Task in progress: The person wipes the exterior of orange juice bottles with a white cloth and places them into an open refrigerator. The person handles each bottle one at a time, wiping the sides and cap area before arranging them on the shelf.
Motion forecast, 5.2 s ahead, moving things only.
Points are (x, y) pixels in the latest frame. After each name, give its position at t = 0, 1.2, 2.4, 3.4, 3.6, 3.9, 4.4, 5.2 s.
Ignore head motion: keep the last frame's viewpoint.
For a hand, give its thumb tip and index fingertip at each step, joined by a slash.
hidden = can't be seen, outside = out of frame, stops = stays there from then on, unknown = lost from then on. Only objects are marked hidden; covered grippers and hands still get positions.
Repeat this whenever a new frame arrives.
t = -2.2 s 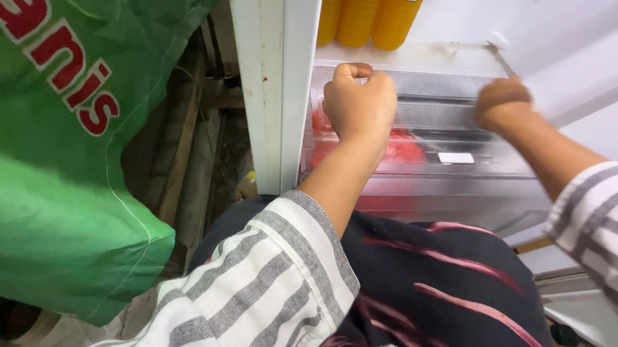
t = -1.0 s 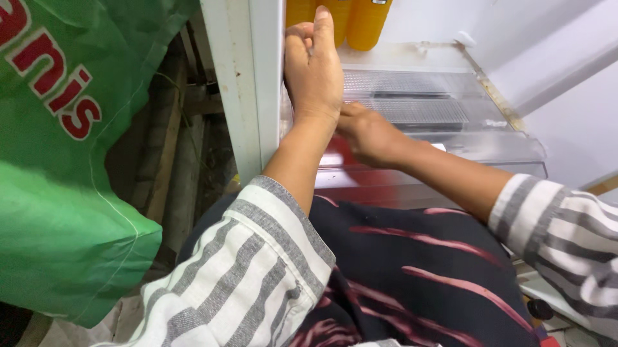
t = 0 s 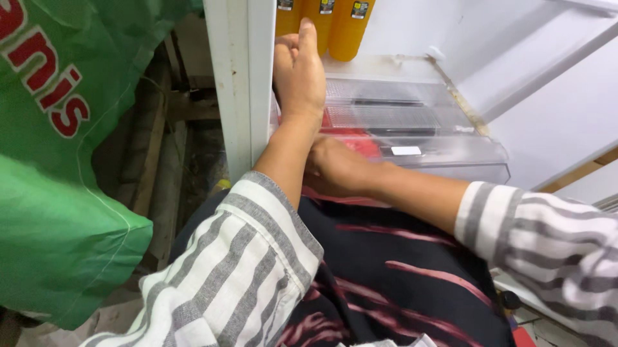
white cloth: hidden (491, 111) (472, 94) (396, 111) (374, 100) (366, 104) (372, 117) (368, 116)
left hand: (305, 21)/(309, 44) (362, 112)/(338, 112) (370, 153)/(350, 136) (395, 115)/(389, 106) (359, 111)/(352, 89) (335, 95)/(335, 82) (372, 109)/(367, 108) (370, 121)/(362, 109)
right hand: (310, 176)/(296, 168) (489, 122)/(493, 120) (475, 112)/(466, 105) (413, 108)/(399, 102) (398, 99)/(394, 99) (407, 98)/(403, 105) (384, 100)/(382, 95) (376, 106)/(374, 108)

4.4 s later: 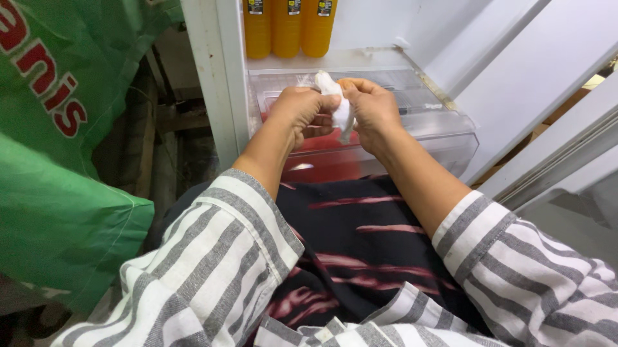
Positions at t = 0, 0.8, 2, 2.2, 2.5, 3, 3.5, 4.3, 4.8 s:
white cloth: (336, 103) (333, 103) (330, 100) (338, 100) (361, 106) (463, 226) (464, 230) (409, 36) outside
orange juice bottle with black cap: hidden hidden hidden hidden hidden hidden hidden (365, 93) (344, 90)
left hand: (334, 95)/(331, 95) (336, 107)/(327, 97) (328, 94)/(328, 80) (335, 97)/(334, 82) (343, 104)/(342, 96) (351, 106)/(349, 104) (361, 108)/(358, 107) (373, 66)/(375, 56) (333, 37)/(355, 42)
right hand: (344, 86)/(343, 83) (339, 93)/(338, 95) (346, 87)/(343, 84) (336, 90)/(322, 95) (365, 105)/(355, 102) (455, 246)/(465, 242) (452, 246)/(457, 239) outside (375, 82)/(364, 42)

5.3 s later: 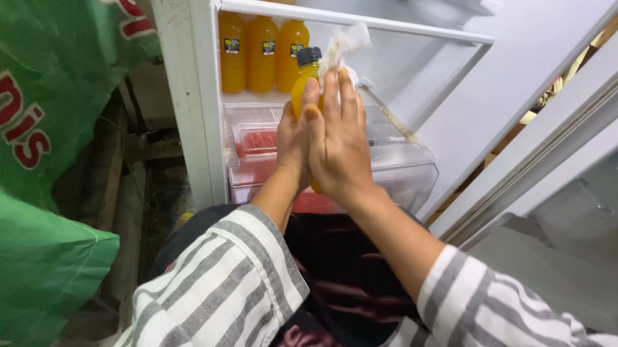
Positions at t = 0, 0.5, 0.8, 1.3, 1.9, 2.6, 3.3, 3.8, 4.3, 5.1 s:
white cloth: (344, 50) (299, 72) (342, 61) (329, 72) (334, 78) (339, 83) (328, 82) (321, 81) (326, 112) (334, 151)
orange juice bottle with black cap: (308, 116) (335, 130) (349, 117) (350, 123) (326, 113) (305, 105) (345, 118) (350, 107) (345, 111) (313, 99)
left hand: (308, 86)/(317, 94) (314, 86)/(341, 90) (365, 129)/(337, 108) (355, 154)/(358, 117) (339, 98)/(328, 92) (303, 84)/(311, 85) (335, 107)/(323, 105) (355, 161)/(341, 111) (343, 118)/(323, 112) (336, 106)/(315, 91)
right hand: (315, 112)/(329, 76) (337, 76)/(318, 79) (341, 69)/(348, 69) (379, 74)/(348, 68) (357, 72)/(335, 85) (312, 127)/(325, 89) (338, 88)/(343, 82) (367, 84)/(344, 79) (339, 91)/(338, 85) (345, 95)/(307, 123)

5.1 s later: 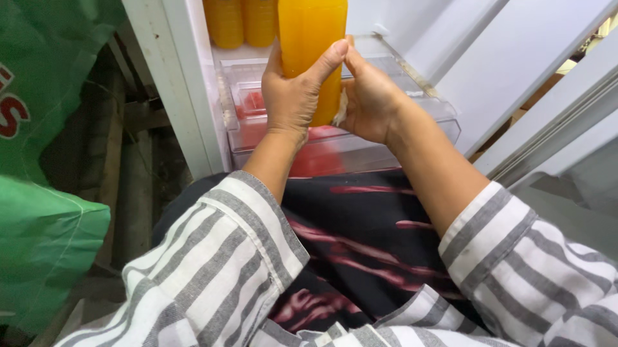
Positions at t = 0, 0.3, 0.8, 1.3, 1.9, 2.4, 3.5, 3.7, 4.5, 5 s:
white cloth: (341, 108) (331, 128) (351, 58) (337, 115) (317, 145) (350, 36) (388, 36) (298, 45) (343, 61) (367, 69)
orange juice bottle with black cap: (314, 40) (310, 40) (298, 42) (318, 61) (318, 63) (318, 69) (345, 67) (340, 65) (322, 57) (323, 62)
left hand: (341, 47)/(316, 31) (334, 40)/(313, 30) (329, 37)/(298, 30) (346, 56)/(314, 37) (350, 61)/(306, 32) (337, 52)/(308, 47) (367, 116)/(350, 67) (353, 118)/(345, 65) (344, 116)/(308, 56) (343, 115)/(310, 63)
right hand: (354, 36)/(310, 74) (344, 40)/(303, 105) (357, 46)/(348, 48) (335, 63)/(308, 72) (321, 75)/(307, 103) (360, 43)/(351, 35) (360, 22)/(356, 10) (386, 26)/(340, 22) (315, 66)/(317, 81) (331, 68)/(355, 70)

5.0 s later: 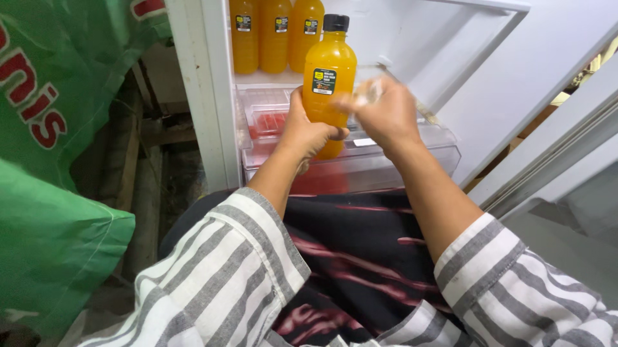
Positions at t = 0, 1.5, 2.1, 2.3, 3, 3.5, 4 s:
white cloth: (367, 96) hidden hidden hidden (329, 37) (335, 63) (348, 41)
orange juice bottle with black cap: (328, 89) (322, 81) (329, 66) (336, 58) (329, 58) stops
left hand: (345, 135)/(315, 89) (337, 135)/(293, 80) (322, 127)/(278, 95) (323, 128)/(284, 99) (329, 128)/(311, 111) (324, 124)/(312, 108) (323, 122)/(314, 108)
right hand: (335, 94)/(356, 96) (298, 97)/(324, 75) (319, 73)/(341, 50) (327, 68)/(347, 47) (338, 56)/(327, 55) (332, 66)/(323, 63) (352, 48)/(345, 42)

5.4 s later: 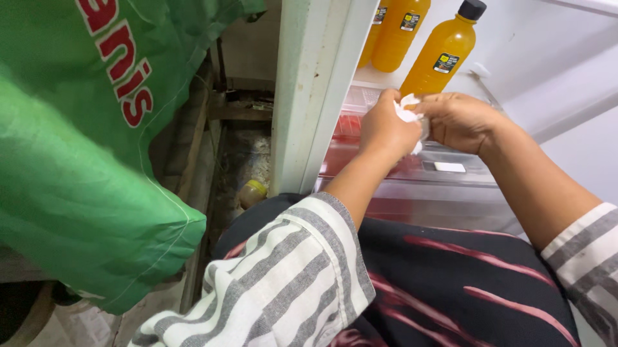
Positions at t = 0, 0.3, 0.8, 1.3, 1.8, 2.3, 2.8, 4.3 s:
white cloth: (410, 114) (403, 117) (406, 116) (406, 115) (407, 116) (405, 122) (406, 119) (516, 268)
orange juice bottle with black cap: (440, 58) (440, 58) (440, 58) (440, 58) (440, 61) (446, 47) (432, 33) (438, 66)
left hand: (418, 123)/(399, 101) (407, 122)/(395, 114) (410, 123)/(398, 114) (411, 122)/(399, 113) (414, 125)/(400, 114) (411, 128)/(398, 118) (412, 129)/(399, 112) (469, 137)/(442, 108)
right hand: (417, 106)/(408, 109) (419, 108)/(428, 111) (435, 114)/(433, 113) (431, 108)/(437, 110) (420, 94)/(450, 81) (419, 75)/(444, 64) (411, 62)/(430, 56) (521, 257)/(509, 251)

